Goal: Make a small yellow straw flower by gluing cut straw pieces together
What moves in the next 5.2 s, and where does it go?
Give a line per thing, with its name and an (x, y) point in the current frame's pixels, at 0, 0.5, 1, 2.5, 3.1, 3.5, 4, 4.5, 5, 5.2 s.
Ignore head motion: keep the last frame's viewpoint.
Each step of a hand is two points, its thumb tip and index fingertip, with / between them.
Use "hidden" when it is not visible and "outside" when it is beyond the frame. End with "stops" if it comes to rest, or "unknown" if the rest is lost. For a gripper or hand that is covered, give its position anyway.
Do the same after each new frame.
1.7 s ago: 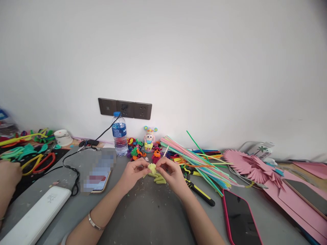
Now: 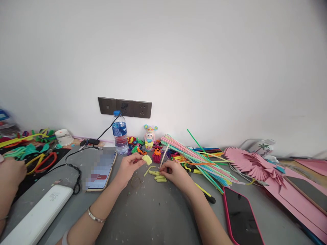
yellow straw flower: (147, 159) (148, 159) (147, 159) (150, 161) stops
short yellow straw piece: (159, 178) (159, 178) (158, 179) (153, 161) hidden hidden hidden hidden hidden hidden
left hand: (148, 160)/(145, 162) (148, 160)/(146, 162) (147, 161)/(146, 161) (150, 163)/(149, 163) (151, 163)/(150, 164) (151, 166)/(149, 166) (151, 168)/(147, 168) (151, 168)/(147, 169) (152, 165)/(146, 168) (151, 164)/(147, 168)
right hand: (162, 171)/(161, 173) (165, 168)/(166, 169) (161, 178)/(160, 180) (155, 162)/(156, 164) (155, 163)/(156, 163) (154, 164)/(155, 165) (154, 166)/(154, 166) (153, 167)/(155, 168) (153, 166)/(155, 166) (153, 165)/(155, 164)

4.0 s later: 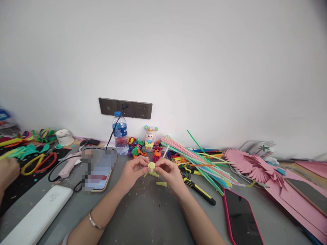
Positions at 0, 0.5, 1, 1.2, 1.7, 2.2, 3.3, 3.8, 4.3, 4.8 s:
yellow straw flower: (152, 165) (151, 166) (152, 165) (152, 163) (152, 166) (154, 175) (153, 184) (153, 172) (155, 173) (155, 169)
left hand: (151, 169)/(147, 169) (151, 169)/(147, 170) (152, 166)/(146, 169) (152, 165)/(147, 169) (151, 168)/(145, 170) (154, 176)/(144, 173) (155, 189)/(143, 179) (153, 174)/(146, 172) (155, 176)/(147, 173) (154, 176)/(152, 167)
right hand: (154, 167)/(155, 167) (154, 168)/(155, 169) (153, 167)/(155, 167) (153, 166)/(155, 165) (154, 170)/(153, 165) (153, 181)/(151, 176) (151, 192)/(147, 184) (152, 176)/(148, 169) (152, 181)/(149, 173) (156, 168)/(156, 167)

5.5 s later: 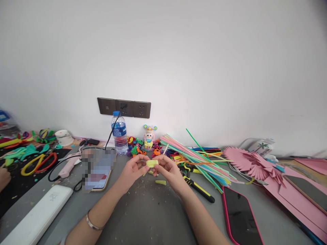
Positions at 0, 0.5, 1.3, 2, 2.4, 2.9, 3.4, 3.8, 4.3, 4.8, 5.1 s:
left hand: (149, 165)/(149, 161) (151, 169)/(149, 162) (151, 170)/(149, 167) (150, 168)/(149, 164) (149, 167)/(148, 162) (149, 167)/(148, 164) (150, 166)/(146, 165) (150, 167)/(146, 166) (151, 167)/(146, 168) (153, 170)/(148, 166) (152, 170)/(147, 168)
right hand: (155, 165)/(153, 162) (153, 167)/(152, 165) (152, 169)/(150, 168) (152, 167)/(150, 165) (154, 166)/(154, 160) (154, 166)/(154, 162) (154, 166)/(154, 162) (154, 167)/(153, 165) (154, 168)/(154, 168) stops

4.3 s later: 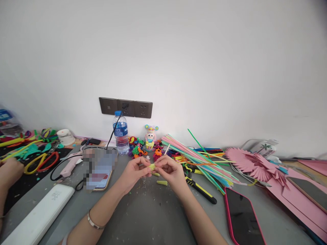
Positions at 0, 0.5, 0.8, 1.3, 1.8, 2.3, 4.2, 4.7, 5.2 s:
yellow straw flower: (152, 167) (152, 165) (152, 167) (153, 167) (153, 167) (151, 164) hidden (148, 162) (145, 155)
pink hot glue gun: (71, 163) (71, 163) (71, 163) (71, 163) (71, 163) (71, 163) (74, 158) (59, 149) (154, 166)
left hand: (153, 168)/(148, 168) (154, 170)/(150, 166) (153, 170)/(149, 169) (153, 169)/(148, 170) (152, 170)/(149, 169) (153, 169)/(150, 160) unknown
right hand: (155, 168)/(156, 168) (157, 166)/(158, 166) (156, 168)/(158, 168) (156, 169)/(158, 170) (156, 168)/(156, 160) (155, 167)/(155, 163) (60, 183)/(63, 176) (57, 168)/(56, 164) (141, 173)/(141, 172)

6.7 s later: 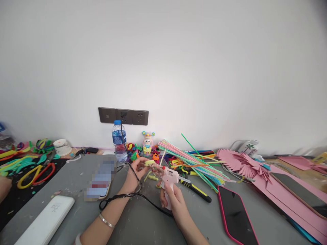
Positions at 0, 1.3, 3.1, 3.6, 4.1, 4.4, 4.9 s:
pink hot glue gun: (169, 177) (171, 177) (176, 176) (57, 173) (76, 172) (75, 175) hidden
right hand: (165, 182)/(159, 188) (167, 182)/(161, 188) (173, 174)/(163, 184) (53, 196)/(58, 184) (61, 194)/(70, 178) (122, 202)/(120, 202) (164, 186)/(160, 189)

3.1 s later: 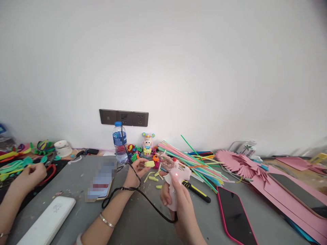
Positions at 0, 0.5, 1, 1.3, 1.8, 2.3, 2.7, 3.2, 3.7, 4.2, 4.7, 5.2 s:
pink hot glue gun: (176, 176) (60, 173) (78, 173) (78, 176) hidden hidden hidden hidden hidden hidden hidden hidden
short yellow straw piece: (159, 186) (159, 186) (159, 186) (159, 186) (158, 187) (162, 158) (159, 160) (153, 163) hidden hidden hidden hidden
right hand: (173, 174)/(163, 183) (56, 196)/(61, 184) (64, 194)/(72, 179) (123, 202)/(122, 202) (164, 186)/(160, 189) (160, 161)/(163, 162) (158, 162)/(160, 164) (155, 164)/(154, 166) (154, 165)/(154, 167) stops

